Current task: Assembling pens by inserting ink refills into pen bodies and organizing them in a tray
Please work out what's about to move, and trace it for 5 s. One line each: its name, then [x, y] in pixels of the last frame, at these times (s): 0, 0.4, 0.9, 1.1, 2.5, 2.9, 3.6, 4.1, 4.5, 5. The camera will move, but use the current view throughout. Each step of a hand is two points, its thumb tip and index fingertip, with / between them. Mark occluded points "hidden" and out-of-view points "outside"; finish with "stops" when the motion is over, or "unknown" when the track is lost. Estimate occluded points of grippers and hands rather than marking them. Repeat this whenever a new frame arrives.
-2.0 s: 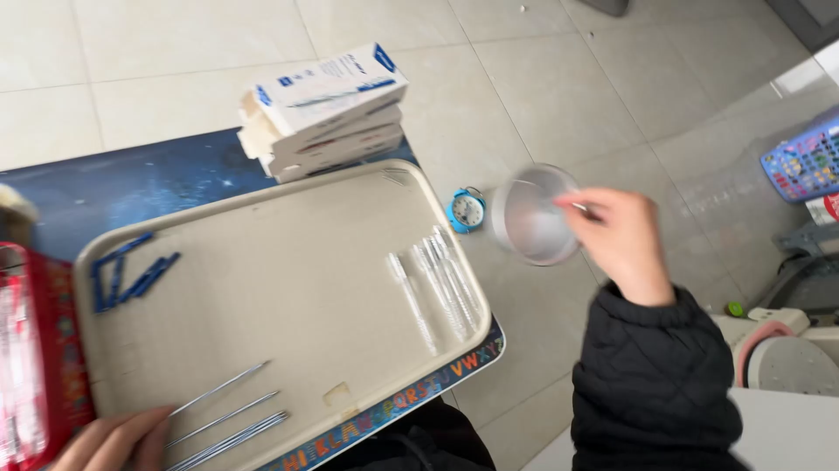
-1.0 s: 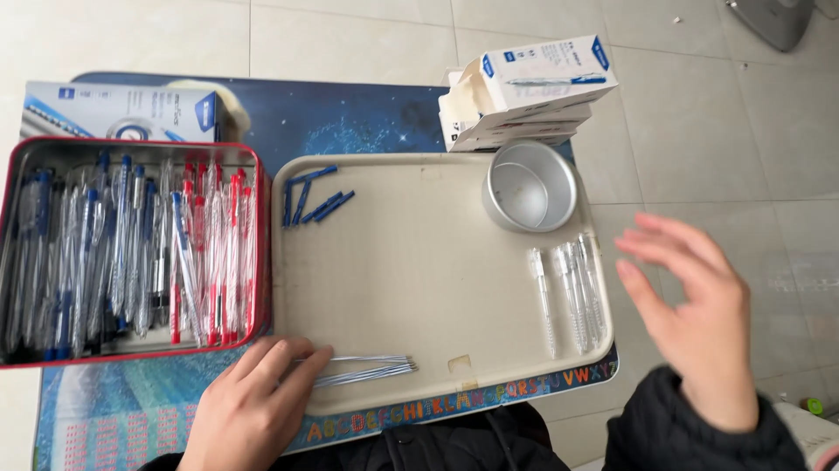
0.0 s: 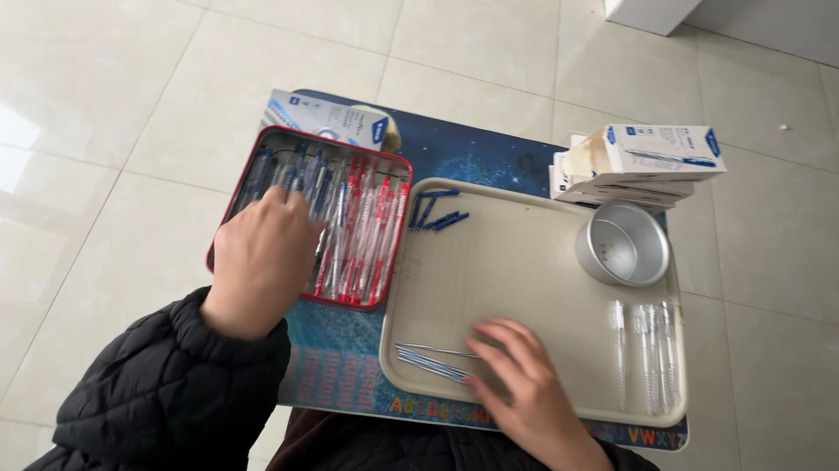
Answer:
bunch of ink refills: [433, 365] [431, 365] [447, 368] stops
clear pen barrel: hidden [317, 186] [506, 384] [542, 371] [565, 372] [560, 361] [641, 360] [641, 350] [672, 304] [654, 352]
blue pen clip: hidden hidden hidden hidden [452, 256] [445, 239] stops
thin ink refill: hidden hidden hidden hidden hidden hidden [503, 350] [495, 342] [462, 331] [448, 352]
left hand: [326, 230]/[298, 227] [309, 215]/[276, 225] [512, 395]/[512, 375] [468, 358]/[467, 350] [444, 282]/[452, 278] [500, 374]/[514, 341] [460, 354]/[473, 348] [449, 350]/[464, 336] [417, 328]/[436, 321] [371, 382]/[425, 345]
right hand: [467, 376]/[468, 341] [451, 394]/[453, 359] [539, 391]/[517, 373] [568, 385]/[546, 368] [551, 379]/[547, 353] [563, 363]/[547, 351] [645, 361]/[630, 350] [609, 344]/[602, 332] [682, 317]/[661, 305] [630, 356]/[646, 347]

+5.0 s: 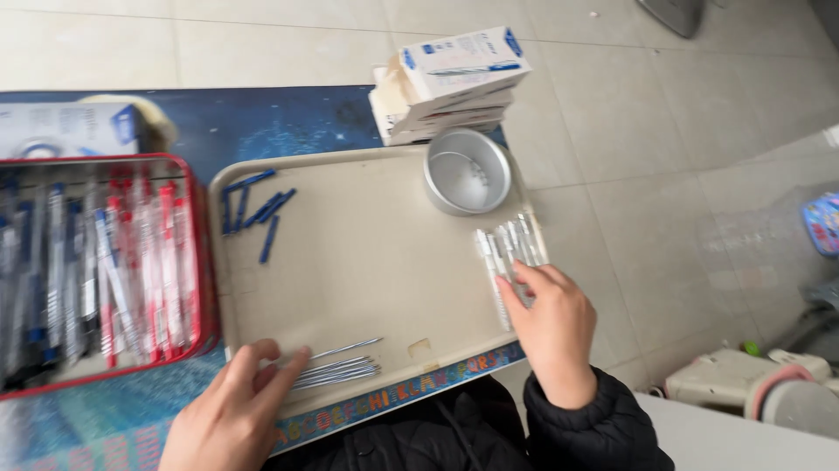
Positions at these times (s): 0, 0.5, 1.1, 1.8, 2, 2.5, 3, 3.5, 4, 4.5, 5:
clear pen barrel: hidden hidden [191, 341] [358, 370] [365, 371] [374, 373] [431, 337] [413, 331] [439, 316] [441, 358] [460, 362]
blue pen clip: hidden hidden hidden hidden hidden hidden [287, 330] [303, 249] stops
thin ink refill: hidden hidden hidden hidden hidden hidden hidden hidden [369, 333] [377, 357] [406, 374]
left hand: [254, 424]/[303, 357] [97, 314]/[64, 341] [179, 342]/[180, 349] [277, 393]/[282, 366] [319, 399]/[316, 377] [328, 380]/[314, 400] [248, 344]/[249, 343] [376, 367]/[384, 318] [320, 364]/[335, 351] [320, 385]/[338, 363] [386, 394]/[383, 380]
right hand: [501, 281]/[513, 266] [481, 287]/[484, 270] [422, 332]/[413, 322] [401, 374]/[400, 351] [384, 373]/[384, 355] [388, 376]/[377, 360] [418, 346]/[411, 330] [419, 336]/[406, 331] [462, 318]/[438, 313] [434, 347]/[411, 350] [454, 357]/[430, 363]

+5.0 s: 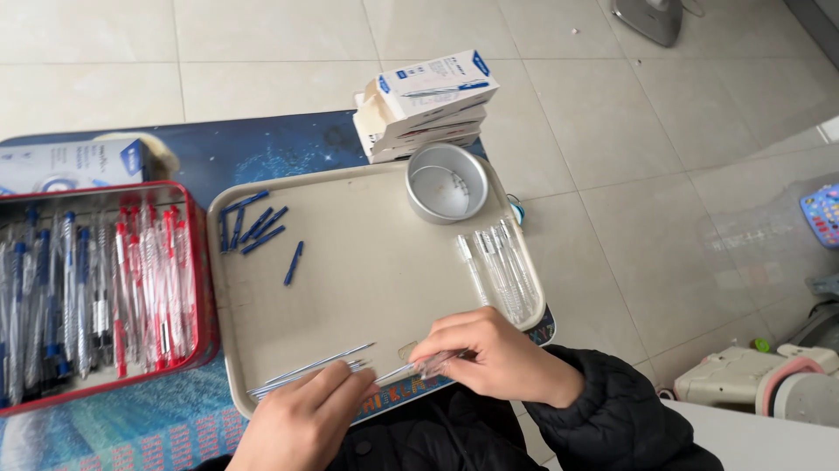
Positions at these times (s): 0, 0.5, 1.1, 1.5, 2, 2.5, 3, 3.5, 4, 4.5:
clear pen barrel: [442, 360] [511, 189] [506, 268] [500, 274] hidden hidden hidden hidden hidden hidden
clear pen barrel: hidden hidden hidden hidden hidden outside [365, 344] [366, 372] [368, 365] [389, 344]
thin ink refill: [391, 374] [318, 339] [322, 344] hidden hidden hidden hidden hidden hidden hidden
left hand: [373, 394]/[370, 381] [296, 352]/[292, 350] [265, 368]/[302, 339] [276, 392]/[310, 362] [33, 356]/[11, 347] outside [390, 409]/[368, 378] [326, 394]/[323, 378] [313, 372]/[306, 391] [257, 377]/[264, 378]
right hand: [436, 356]/[412, 362] [496, 177]/[524, 200] [501, 278]/[497, 260] [487, 280]/[495, 266] [428, 317]/[424, 308] [407, 342]/[399, 333] [366, 359]/[353, 348] [377, 383]/[357, 361] [369, 376]/[358, 359] [383, 356]/[373, 340]

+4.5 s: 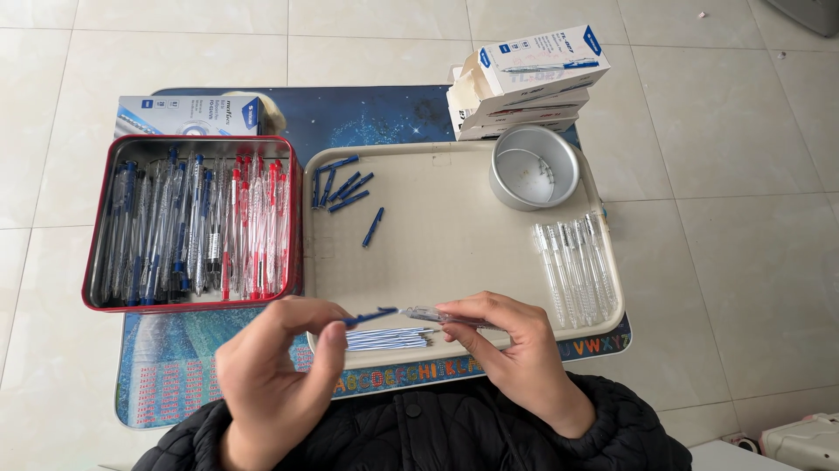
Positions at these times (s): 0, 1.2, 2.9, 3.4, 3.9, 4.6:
clear pen barrel: [452, 318] [478, 271] [594, 260] hidden hidden hidden
blue pen clip: [370, 315] [351, 230] stops
left hand: [333, 321]/[338, 324] [378, 321]/[383, 311] [369, 326]/[370, 314] unknown
right hand: [446, 329]/[437, 311] [491, 264]/[474, 268] [601, 271]/[601, 250] [598, 257]/[617, 228] [510, 246]/[509, 223] [510, 255]/[509, 246]

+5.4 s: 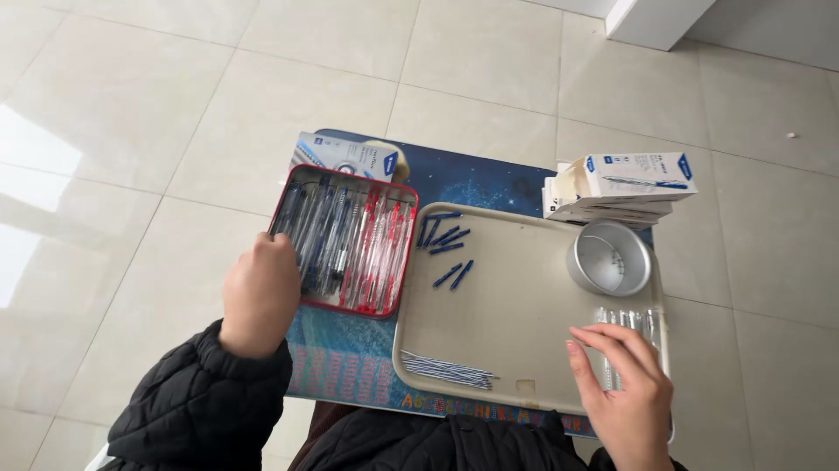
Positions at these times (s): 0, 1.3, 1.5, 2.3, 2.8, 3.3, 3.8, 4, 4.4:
clear pen barrel: hidden [528, 340] [529, 342] [523, 349] [520, 348] [529, 340] [544, 331] [563, 332] [597, 336]
thin ink refill: hidden hidden hidden hidden hidden hidden [492, 345] [505, 341] [453, 339]
left hand: [275, 262]/[282, 268] [492, 340]/[494, 341] [489, 337]/[491, 340] [485, 347]/[489, 336] [472, 332]/[452, 347] [441, 290]/[437, 288] [483, 339]/[502, 331] [466, 334]/[475, 345] [435, 336]/[449, 329]
right hand: [575, 344]/[574, 334] [538, 348]/[579, 332] [543, 350]/[580, 333] [525, 359]/[529, 340] [524, 356]/[525, 340] [532, 351]/[532, 334] [553, 336]/[532, 329] [574, 333]/[557, 327] [587, 348]/[593, 336]

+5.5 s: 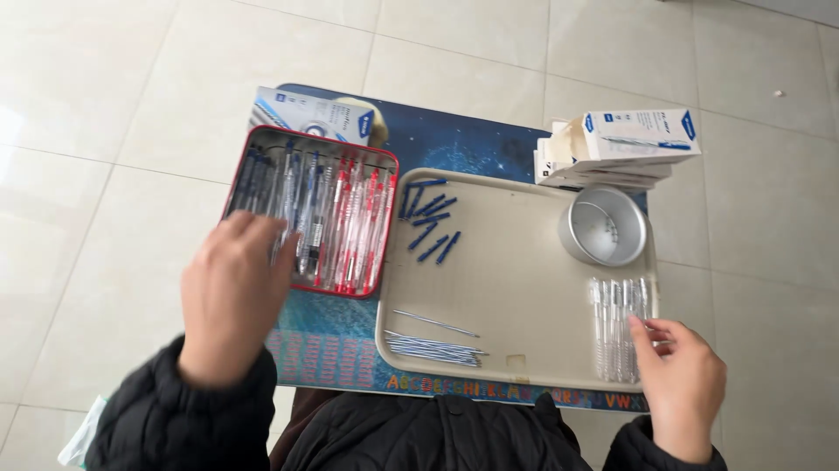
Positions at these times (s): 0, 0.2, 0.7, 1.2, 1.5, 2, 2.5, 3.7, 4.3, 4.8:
clear pen barrel: hidden hidden hidden [502, 343] [507, 346] [511, 344] [518, 339] [558, 321] [580, 359] [674, 238]
blue pen clip: hidden hidden hidden hidden hidden hidden [450, 323] [450, 250] stops
thin ink refill: hidden hidden hidden hidden hidden hidden hidden [503, 317] [507, 339] [477, 306]
left hand: [297, 238]/[286, 238] [293, 227]/[268, 237] [398, 298]/[406, 291] [484, 350]/[476, 342] [491, 355]/[484, 350] [471, 343]/[475, 331] [439, 314]/[434, 320] [471, 322]/[479, 326] [480, 344]/[486, 342] [442, 318]/[446, 310]
right hand: [633, 321]/[639, 332] [623, 318]/[628, 324] [543, 344]/[560, 326] [531, 355]/[547, 329] [522, 354]/[536, 336] [528, 356]/[517, 336] [521, 349]/[517, 329] [578, 317]/[554, 307] [556, 344]/[541, 347] [650, 244]/[648, 240]

